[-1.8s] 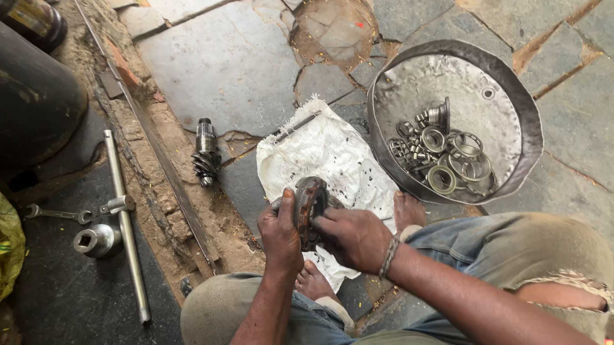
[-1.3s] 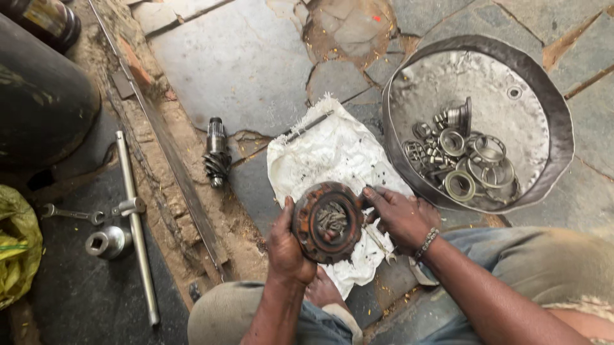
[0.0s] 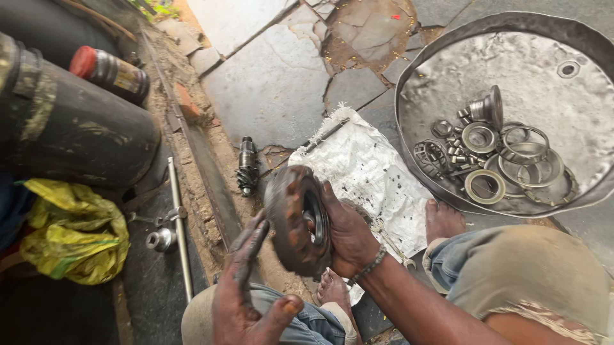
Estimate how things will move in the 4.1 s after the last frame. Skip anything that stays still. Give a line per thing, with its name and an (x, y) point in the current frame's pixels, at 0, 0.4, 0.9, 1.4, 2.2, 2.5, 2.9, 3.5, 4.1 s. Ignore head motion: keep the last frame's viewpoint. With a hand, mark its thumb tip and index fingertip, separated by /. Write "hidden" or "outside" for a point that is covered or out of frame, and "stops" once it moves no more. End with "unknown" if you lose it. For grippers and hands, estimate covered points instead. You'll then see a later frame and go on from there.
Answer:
rusty notched metal ring: (297, 220) (263, 226) (278, 181) (262, 201) (284, 196) (287, 192) (301, 197) (304, 203) (305, 208)
thin metal scraper blade: hidden hidden hidden hidden (327, 150) (330, 148) (319, 163) (346, 163) (371, 163)
left hand: (290, 292)/(260, 227) (296, 261)/(276, 238) (270, 202)/(270, 178) (206, 184)/(237, 181) (231, 179)/(268, 179) (233, 175)/(268, 177) (253, 180)/(281, 181) (264, 181)/(290, 184) (272, 184)/(292, 190)
right hand: (330, 186)/(307, 200) (292, 192)/(272, 219) (317, 164)/(294, 178) (299, 173)/(302, 183) (326, 154)/(319, 148) (319, 154)/(315, 150) (328, 172)/(322, 160) (333, 180)/(322, 167) (321, 196)/(311, 184)

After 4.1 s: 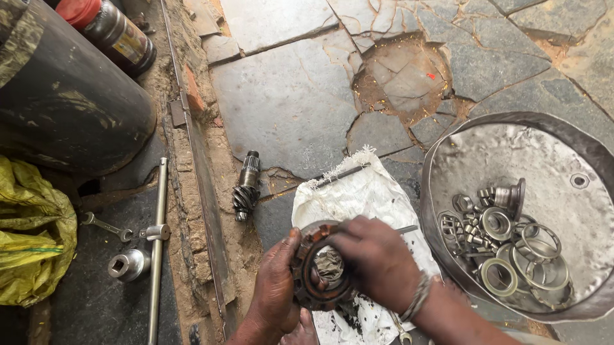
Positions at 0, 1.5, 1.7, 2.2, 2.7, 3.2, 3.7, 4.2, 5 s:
rusty notched metal ring: (323, 265) (322, 255) (319, 253) (320, 248) (325, 255) (325, 263) (332, 265) stops
thin metal scraper blade: (403, 230) (350, 224) (348, 223) (356, 224) (347, 222) (421, 242) (417, 226) hidden hidden
left hand: (292, 234)/(312, 242) (279, 225)/(300, 233) (277, 224)/(299, 234) (271, 228)/(298, 232) (280, 230)/(304, 234) (286, 231)/(310, 238) stops
right hand: (342, 258)/(331, 245) (363, 229)/(356, 222) (358, 226)/(356, 220) (356, 228)/(359, 224) (346, 232)/(352, 227) (344, 247)/(346, 236) (353, 253)/(346, 232) (349, 241)/(347, 230) (356, 253)/(350, 232)

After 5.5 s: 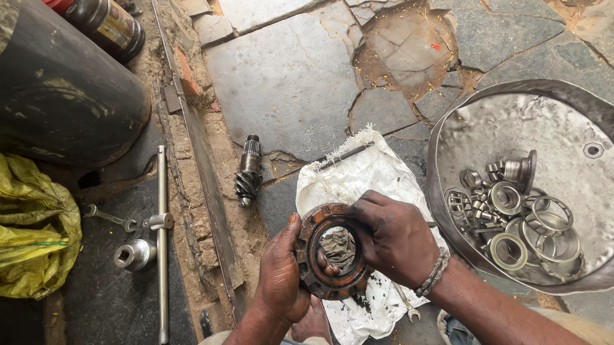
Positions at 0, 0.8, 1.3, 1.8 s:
rusty notched metal ring: (334, 251) (329, 251) (323, 238) (304, 229)
thin metal scraper blade: (430, 224) hidden hidden (401, 257)
left hand: (291, 219)/(317, 224) (298, 217)/(320, 223) (290, 215)/(311, 219) (261, 209)/(285, 206)
right hand: (348, 227)/(345, 215) (345, 245)/(342, 233) (330, 241)/(330, 235) (332, 274)/(325, 265)

